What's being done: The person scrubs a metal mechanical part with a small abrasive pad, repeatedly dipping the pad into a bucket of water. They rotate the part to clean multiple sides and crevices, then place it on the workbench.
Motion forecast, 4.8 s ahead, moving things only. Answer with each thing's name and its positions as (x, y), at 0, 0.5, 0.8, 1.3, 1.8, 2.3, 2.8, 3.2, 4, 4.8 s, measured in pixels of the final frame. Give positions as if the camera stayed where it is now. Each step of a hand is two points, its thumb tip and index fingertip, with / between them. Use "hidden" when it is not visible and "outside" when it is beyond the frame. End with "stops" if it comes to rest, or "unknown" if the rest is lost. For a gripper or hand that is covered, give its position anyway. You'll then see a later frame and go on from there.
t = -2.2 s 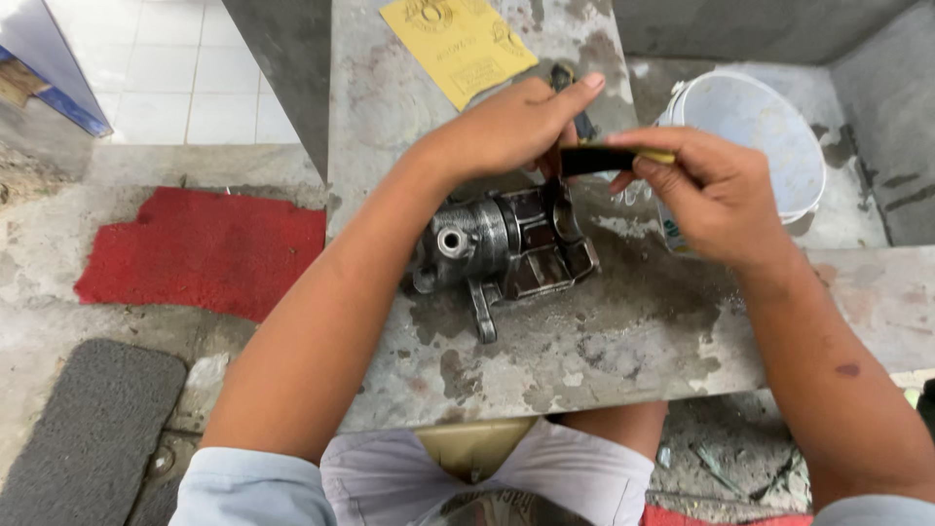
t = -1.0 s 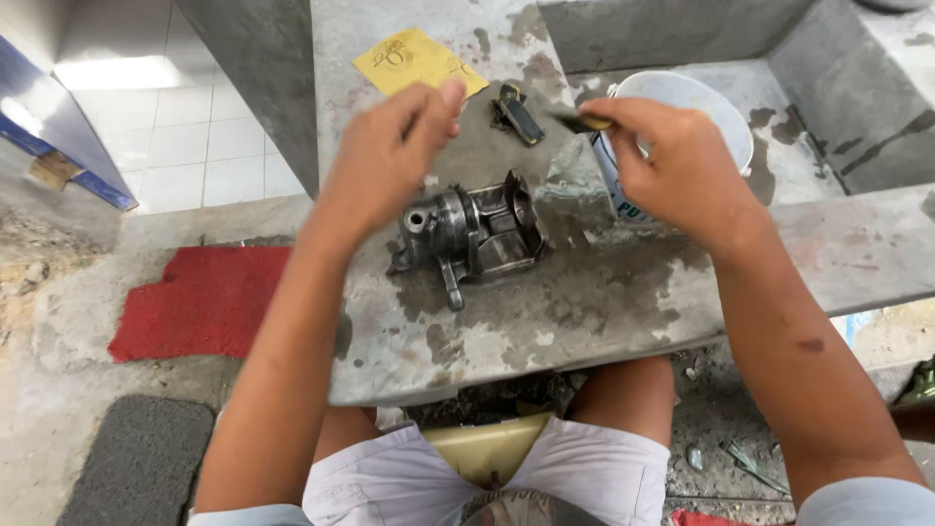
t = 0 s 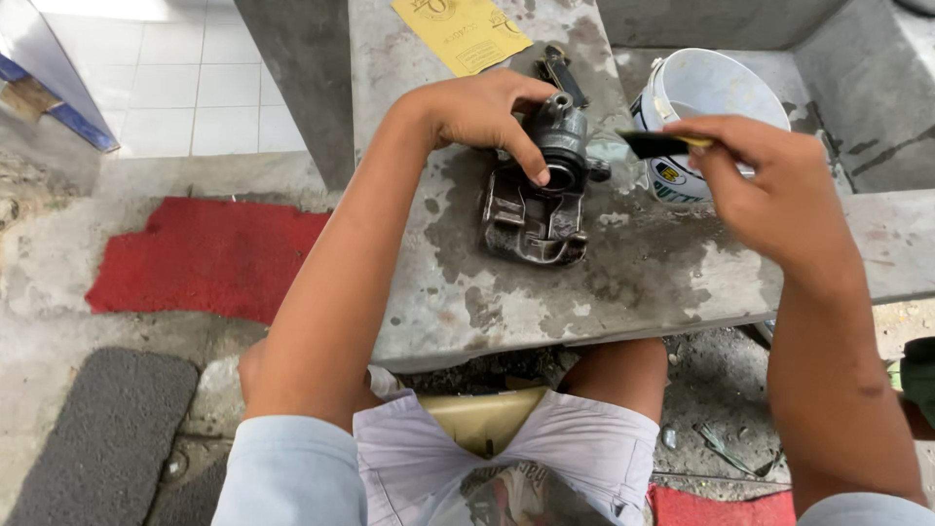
metal brake caliper: (541, 183) (541, 199) (535, 202) (540, 206) (541, 206) (535, 207) (539, 205) (536, 207) (536, 208) (535, 225)
small black abrasive pad: (657, 143) (558, 216) (545, 224) (530, 224) (540, 225) (523, 223) (521, 222) (536, 225) stops
left hand: (531, 181)/(560, 134) (596, 136)/(577, 120) (603, 158)/(592, 135) (600, 155)/(597, 117) (601, 155)/(598, 123) (602, 153)/(597, 118) (601, 153)/(598, 123) (599, 154)/(596, 125) (603, 153)/(596, 130) (620, 152)/(577, 118)
right hand: (692, 146)/(668, 130) (605, 248)/(579, 222) (592, 275)/(552, 243) (601, 271)/(543, 231) (592, 268)/(536, 234) (596, 268)/(532, 230) (590, 275)/(535, 246) (596, 269)/(542, 241) (589, 265)/(532, 229) (572, 269)/(536, 238)

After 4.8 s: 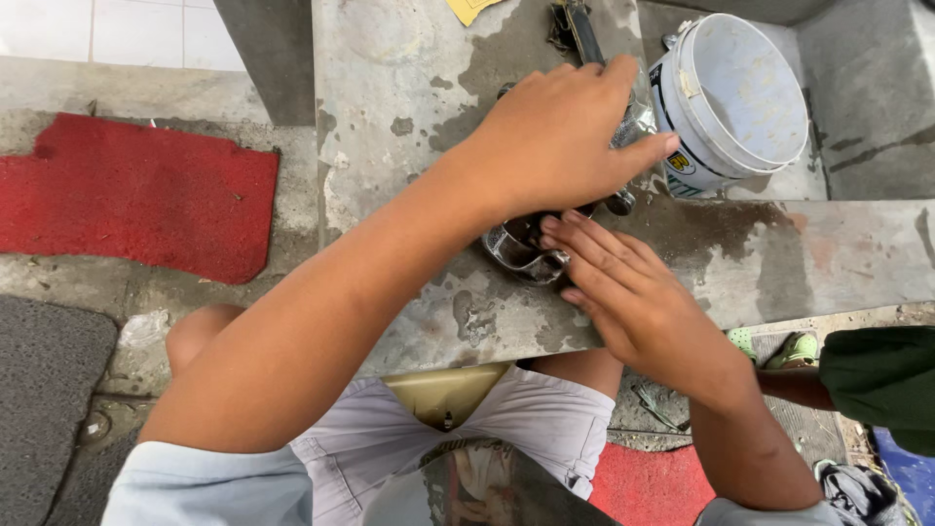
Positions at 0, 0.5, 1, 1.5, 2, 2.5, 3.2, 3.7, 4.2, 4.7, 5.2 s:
metal brake caliper: (544, 219) (545, 192) (555, 211) (551, 209) (552, 205) (555, 203) (552, 206) (554, 204) (557, 203) (560, 204) (570, 204)
small black abrasive pad: (546, 226) (686, 232) (651, 227) (674, 228) (649, 209) (649, 222) (644, 219) (646, 219) (646, 218) (658, 221) (663, 224)
left hand: (663, 145)/(613, 92) (640, 143)/(625, 90) (621, 126)/(591, 102) (622, 126)/(592, 102) (621, 113)/(597, 96) (620, 103)/(595, 99) (623, 104)/(604, 100) unknown
right hand: (589, 283)/(554, 244) (677, 248)/(684, 219) (621, 228)/(655, 210) (649, 211)/(644, 197) (628, 197)/(636, 198) (624, 200)/(636, 193) (616, 194)/(636, 200) (613, 193)/(636, 199) (615, 195)/(637, 200) (624, 192)/(648, 198) (633, 204)/(650, 204)

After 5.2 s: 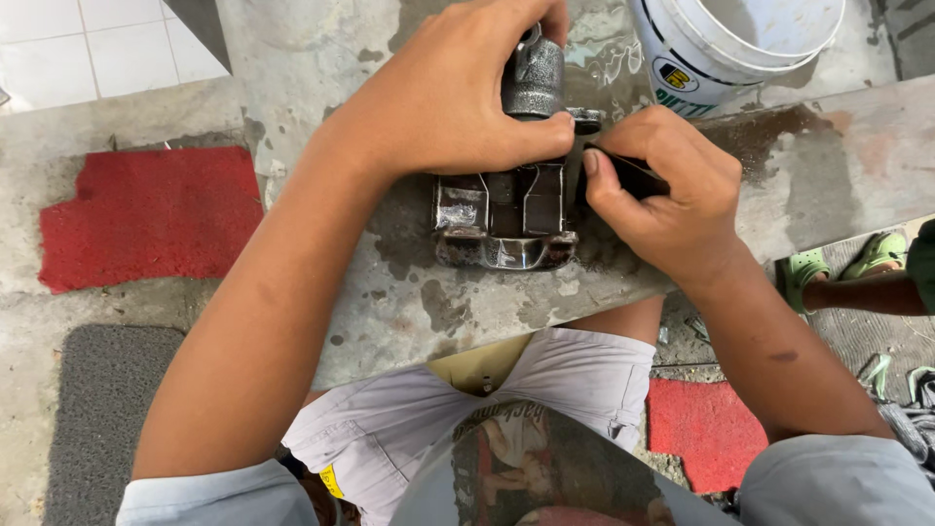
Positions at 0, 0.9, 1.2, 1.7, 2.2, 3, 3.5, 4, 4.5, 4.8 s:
small black abrasive pad: (631, 174) (615, 172) (615, 168) (614, 167) (615, 169) (626, 167) (772, 2) (716, 60) (622, 156) (621, 163)
left hand: (556, 127)/(546, 38) (569, 148)/(561, 52) (567, 143)/(558, 74) (559, 142)/(553, 24) (557, 141)/(554, 27) (557, 143)/(550, 61) (563, 139)/(562, 16) (561, 135)/(570, 18) (554, 133)/(563, 23) (549, 133)/(554, 29)
right hand: (593, 155)/(611, 153) (577, 148)/(600, 150) (581, 148)/(600, 150) (574, 143)/(596, 144) (575, 148)/(596, 144) (593, 141)/(616, 146) outside unknown

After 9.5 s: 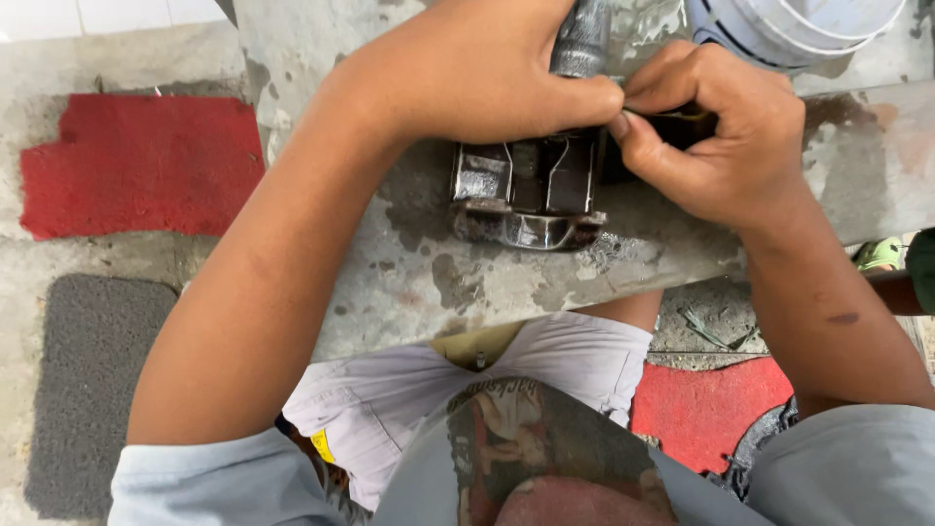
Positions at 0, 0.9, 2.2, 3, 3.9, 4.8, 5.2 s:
metal brake caliper: (538, 148) (538, 145) (564, 142) (566, 123) (598, 142) (627, 165) (583, 128)
small black abrasive pad: (672, 129) (670, 131) outside hidden outside outside outside
left hand: (586, 100)/(587, 16) (588, 100)/outside (641, 112)/outside (641, 78)/(607, 1) (670, 129)/outside (712, 132)/(710, 17) (630, 124)/outside
right hand: (617, 113)/(651, 115) (619, 120)/(650, 114) outside unknown

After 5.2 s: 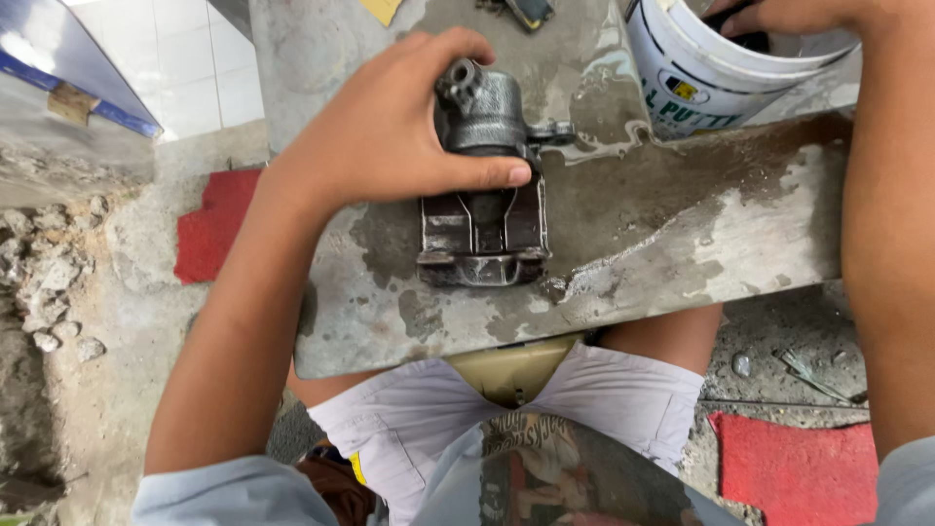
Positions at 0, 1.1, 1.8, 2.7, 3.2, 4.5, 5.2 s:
metal brake caliper: (485, 183) (488, 204) (600, 63) (521, 161) (474, 176) (459, 162) (451, 171)
small black abrasive pad: (738, 26) (728, 29) (723, 29) (725, 28) (727, 26) outside (718, 6)
left hand: (518, 177)/(490, 47) (474, 192)/(487, 133) (533, 106)/(619, 13) (521, 196)/(512, 131) (433, 227)/(382, 156) (433, 111)/(461, 88) (512, 97)/(511, 94)
right hand: (716, 22)/(693, 14) (728, 35)/(710, 15) (725, 30)/(718, 4) (729, 30)/(714, 9) (728, 28)/(711, 7) outside (705, 16)/(678, 5)

